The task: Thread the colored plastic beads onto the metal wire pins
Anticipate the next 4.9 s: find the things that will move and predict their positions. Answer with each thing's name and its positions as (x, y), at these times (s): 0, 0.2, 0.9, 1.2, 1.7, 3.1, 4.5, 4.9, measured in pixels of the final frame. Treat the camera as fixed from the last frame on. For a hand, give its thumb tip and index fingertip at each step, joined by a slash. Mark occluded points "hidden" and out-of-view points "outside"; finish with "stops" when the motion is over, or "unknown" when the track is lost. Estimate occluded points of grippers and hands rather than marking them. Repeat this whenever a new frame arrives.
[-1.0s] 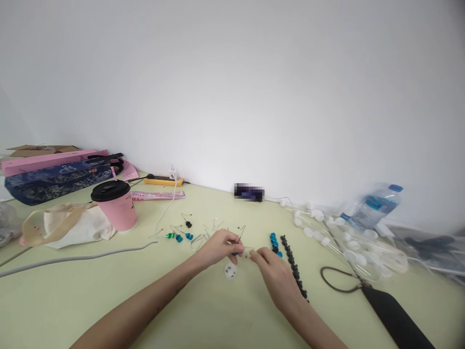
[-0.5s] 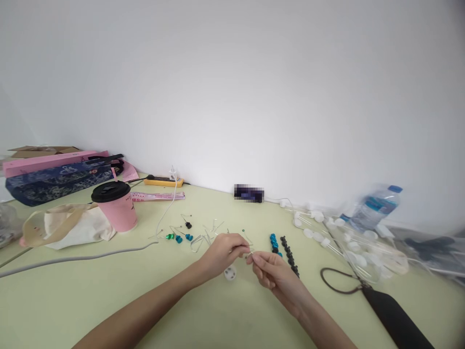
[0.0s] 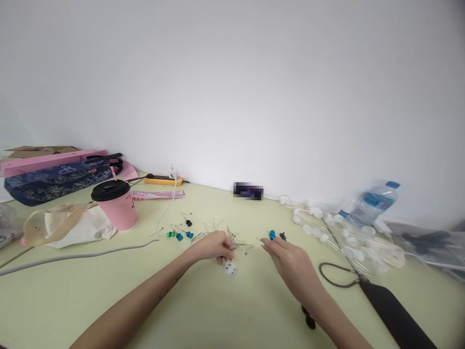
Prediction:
small silver screwdriver: (259, 240) (262, 242) (248, 250) (262, 243) (299, 226) hidden (254, 249) (256, 247)
blue plastic bead: hidden hidden (220, 238) (242, 257) hidden (282, 250) stops
black plastic bead: (189, 223) (189, 223) (189, 223) (189, 223) (189, 223) (210, 209) hidden (242, 248)
bent metal wire pin: (183, 214) (183, 214) (183, 214) (183, 214) (183, 214) (208, 200) (248, 230) (243, 226)
left hand: (234, 257)/(232, 262) (235, 262)/(231, 267) (224, 249)/(226, 247) (248, 272)/(251, 265) (286, 284)/(288, 286) (212, 204)/(214, 210) (253, 245)/(255, 257) (250, 242)/(249, 253)
right hand: (266, 247)/(261, 249) (268, 248)/(263, 251) (254, 245)/(251, 260) (278, 230)/(266, 232) (307, 229)/(299, 251) (281, 235)/(271, 244) (259, 249)/(253, 262) (266, 239)/(257, 261)

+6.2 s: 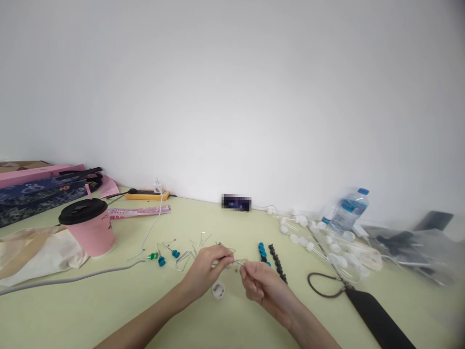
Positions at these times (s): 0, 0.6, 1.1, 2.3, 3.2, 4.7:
small silver screwdriver: (239, 262) (239, 260) (241, 264) (237, 265) (238, 260) (230, 289)
left hand: (233, 256)/(233, 269) (232, 259)/(235, 268) (233, 258)/(235, 269) (232, 255)/(232, 265) (235, 259)/(236, 269) (223, 277)/(220, 291)
right hand: (246, 256)/(241, 280) (244, 258)/(240, 278) (246, 255)/(243, 283) (250, 251)/(240, 281) (244, 261)/(247, 276) (243, 281)/(244, 295)

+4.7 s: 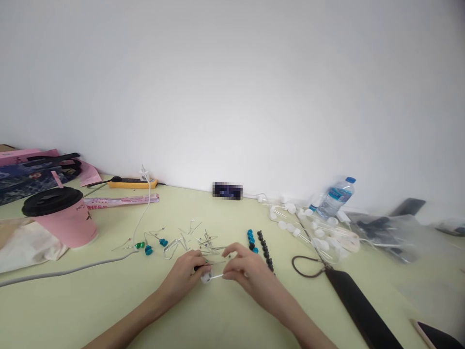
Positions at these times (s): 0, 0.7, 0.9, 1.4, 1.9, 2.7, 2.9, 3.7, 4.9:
small silver screwdriver: (217, 276) (232, 241) (257, 218) (269, 230) (276, 235) (274, 239) (272, 239) (269, 239) (249, 243)
blue plastic bead: (256, 251) (256, 251) (256, 251) (256, 251) (261, 261) (270, 278) (266, 279) hidden (257, 273)
black plastic bead: (198, 269) (212, 271) (228, 275) (264, 286) (265, 286) (259, 279) stops
left hand: (210, 264)/(208, 277) (218, 276)/(222, 271) (250, 293)/(250, 292) (272, 294)/(273, 286) (268, 287)/(272, 294) (263, 271)/(271, 277) (262, 272)/(269, 277) (261, 282)/(264, 288) (181, 226)/(176, 229)
right hand: (229, 269)/(229, 281) (235, 235)/(232, 240) (264, 224)/(257, 228) (281, 236)/(273, 244) (287, 239)/(281, 251) (285, 241)/(279, 252) (285, 241)/(279, 252) (280, 242)/(275, 255) (258, 242)/(258, 257)

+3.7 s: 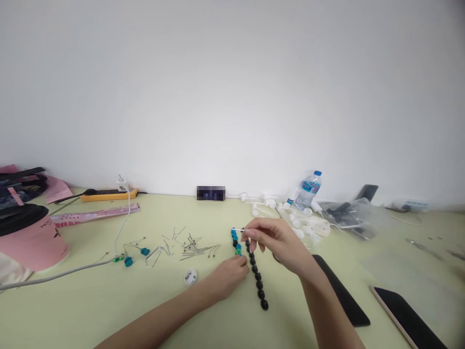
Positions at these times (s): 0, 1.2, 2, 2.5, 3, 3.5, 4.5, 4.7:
small silver screwdriver: (238, 230) (223, 237) (209, 240) (206, 241) (208, 241) (207, 239) (207, 239) (203, 242)
blue plastic bead: (145, 251) hidden (200, 236) (198, 235) (200, 236) (198, 241) (193, 246) (193, 246)
left hand: (243, 275)/(246, 281) (163, 233)/(157, 236) (204, 237)/(204, 233) (209, 242)/(210, 236) (206, 237)/(204, 239) (204, 237)/(202, 240) (202, 237)/(206, 243) (202, 238)/(202, 247)
right hand: (247, 231)/(244, 243) (230, 234)/(232, 249) (215, 236)/(213, 247) (212, 240)/(211, 253) (211, 238)/(214, 250) (213, 236)/(213, 248) (212, 235)/(213, 251) (208, 242)/(204, 245)

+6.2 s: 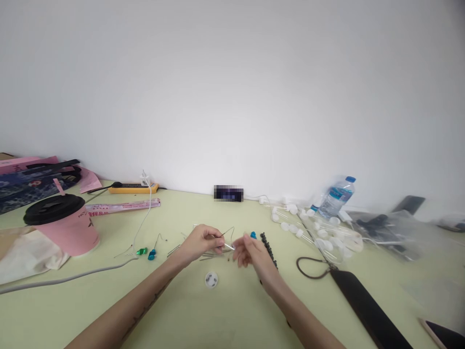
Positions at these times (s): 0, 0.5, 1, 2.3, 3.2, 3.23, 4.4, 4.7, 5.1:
small silver screwdriver: (230, 247) (226, 251) (228, 248) (240, 252) (263, 250) (264, 250) (257, 254) (254, 242) (254, 236)
blue plastic bead: hidden hidden hidden (197, 239) hidden hidden (266, 288) stops
blue plastic bead with wire pin: (152, 254) (152, 254) (152, 254) (152, 254) (152, 254) (152, 254) (173, 252) (180, 251) (247, 235)
left hand: (227, 242)/(226, 248) (226, 244)/(224, 251) (227, 244)/(226, 250) (206, 241)/(203, 241) (272, 303)/(268, 303) (272, 302)/(268, 302) (151, 255)/(158, 258) (189, 241)/(189, 245) (247, 232)/(250, 231)
right hand: (241, 237)/(230, 247) (230, 251)/(225, 247) (229, 250)/(231, 264) (247, 252)/(253, 258) (276, 252)/(276, 258) (276, 252)/(276, 258) (270, 254)/(267, 257) (265, 246)/(262, 250) (264, 240)/(260, 248)

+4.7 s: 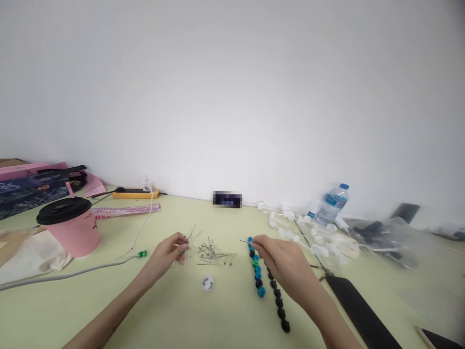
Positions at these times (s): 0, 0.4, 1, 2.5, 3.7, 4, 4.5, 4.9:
small silver screwdriver: (247, 242) (247, 236) (235, 242) (234, 249) (233, 238) (235, 239) stops
blue plastic bead with wire pin: (179, 251) (239, 233) (228, 233) (224, 246) (223, 235) stops
left hand: (187, 243)/(187, 247) (241, 233)/(244, 233) (236, 242)/(239, 237) (234, 241)/(234, 255) (229, 227)/(232, 240) (230, 229)/(232, 243) (230, 231)/(229, 244) (231, 235)/(229, 245)
right hand: (257, 246)/(255, 250) (256, 240)/(253, 248) (243, 244)/(239, 252) (244, 255)/(241, 263) (239, 239)/(236, 253) (245, 243)/(237, 240) (246, 236)/(239, 233) (241, 236)/(240, 252)

